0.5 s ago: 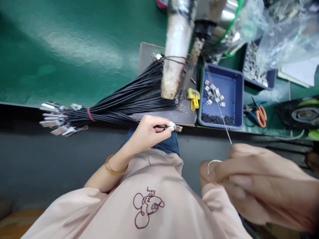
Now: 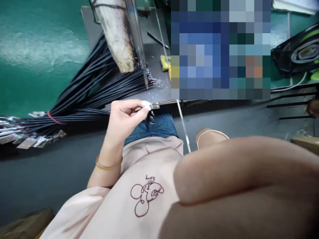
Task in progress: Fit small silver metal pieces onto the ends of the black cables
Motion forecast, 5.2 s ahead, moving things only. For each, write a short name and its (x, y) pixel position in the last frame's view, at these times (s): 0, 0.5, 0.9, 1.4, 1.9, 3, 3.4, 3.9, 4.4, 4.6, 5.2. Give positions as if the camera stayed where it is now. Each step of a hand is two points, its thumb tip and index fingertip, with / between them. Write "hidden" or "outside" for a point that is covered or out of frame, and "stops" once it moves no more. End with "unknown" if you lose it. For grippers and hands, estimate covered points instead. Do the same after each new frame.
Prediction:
yellow clip with sponge: (166, 65) (166, 65) (167, 70) (160, 92) (164, 75) stops
thin silver solder wire: hidden (207, 81) hidden hidden hidden (150, 87) (155, 93) (168, 87) (180, 83) (184, 81) hidden
black cable: (95, 116) (99, 117) (87, 119) (64, 122) (93, 120) (100, 117) (100, 115) (98, 117) (98, 118) (93, 119) hidden
small silver metal connector: (156, 106) (158, 106) (154, 112) (126, 105) (154, 104) (152, 91) (154, 94) (153, 101) (154, 113) (155, 120) hidden
left hand: (152, 110)/(153, 110) (150, 109)/(153, 114) (145, 118)/(150, 119) (121, 114)/(123, 114) (146, 110)/(149, 115) (148, 95)/(153, 100) (149, 98)/(153, 105) (148, 107)/(149, 109) (148, 117)/(150, 120) (149, 122)/(148, 126) (149, 106)/(151, 108)

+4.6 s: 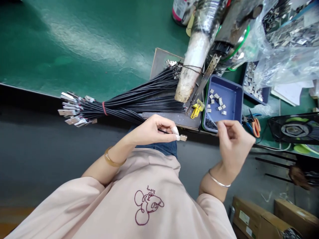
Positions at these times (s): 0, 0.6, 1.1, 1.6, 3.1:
left hand: (179, 139)/(175, 141) (179, 126)/(179, 127) (181, 124)/(177, 126) (179, 126)/(176, 127) (181, 120)/(180, 124)
right hand: (217, 123)/(215, 126) (211, 119)/(213, 121) (191, 124)/(188, 125) (189, 122)/(184, 128) (189, 121)/(190, 123)

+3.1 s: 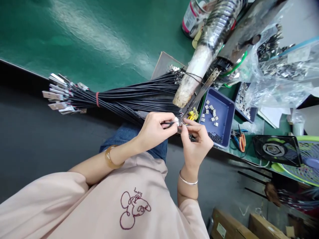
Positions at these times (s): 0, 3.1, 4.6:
left hand: (175, 124)/(174, 129) (156, 128)/(160, 128) (176, 130)/(173, 134)
right hand: (183, 127)/(184, 129) (213, 135)/(216, 132) (179, 131)/(178, 132)

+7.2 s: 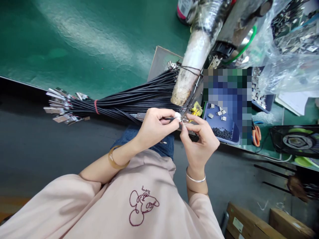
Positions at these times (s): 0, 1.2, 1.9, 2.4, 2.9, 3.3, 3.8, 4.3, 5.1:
thin silver solder wire: (183, 121) (184, 121) hidden hidden (213, 141) (214, 119) (214, 102) hidden hidden
black cable: (133, 118) (133, 119) (132, 119) (140, 122) (133, 122) (133, 121) (130, 121) hidden hidden
small silver metal connector: (182, 121) (182, 121) (183, 126) (182, 125) (183, 128) (179, 132) (184, 136) hidden hidden
small silver metal connector: hidden hidden hidden hidden hidden hidden hidden (224, 120) (182, 129)
left hand: (179, 121)/(180, 124) (177, 123)/(179, 123) (176, 126)/(177, 126) (181, 123)/(178, 123) (177, 128)/(176, 129) (175, 134)/(171, 139) (175, 136)/(174, 141) (175, 129)/(174, 130) (176, 131)/(173, 131)

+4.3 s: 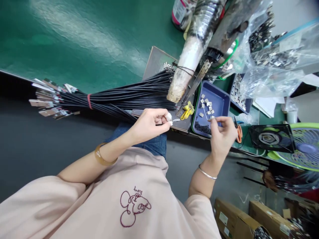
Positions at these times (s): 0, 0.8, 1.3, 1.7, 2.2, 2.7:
thin silver solder wire: hidden hidden hidden hidden (179, 120) (178, 113)
small silver metal connector: (212, 118) (176, 125) (176, 126) (177, 124) (176, 123) (176, 120)
left hand: (170, 125)/(168, 126) (170, 127)/(168, 127) (170, 128)/(167, 129) (171, 124)/(172, 126) (172, 120)/(171, 124) (172, 117)/(171, 122)
right hand: (212, 119)/(212, 121) (179, 122)/(175, 128) (178, 121)/(175, 128) (184, 126)/(183, 121) (180, 123)/(180, 125) (180, 119)/(179, 121)

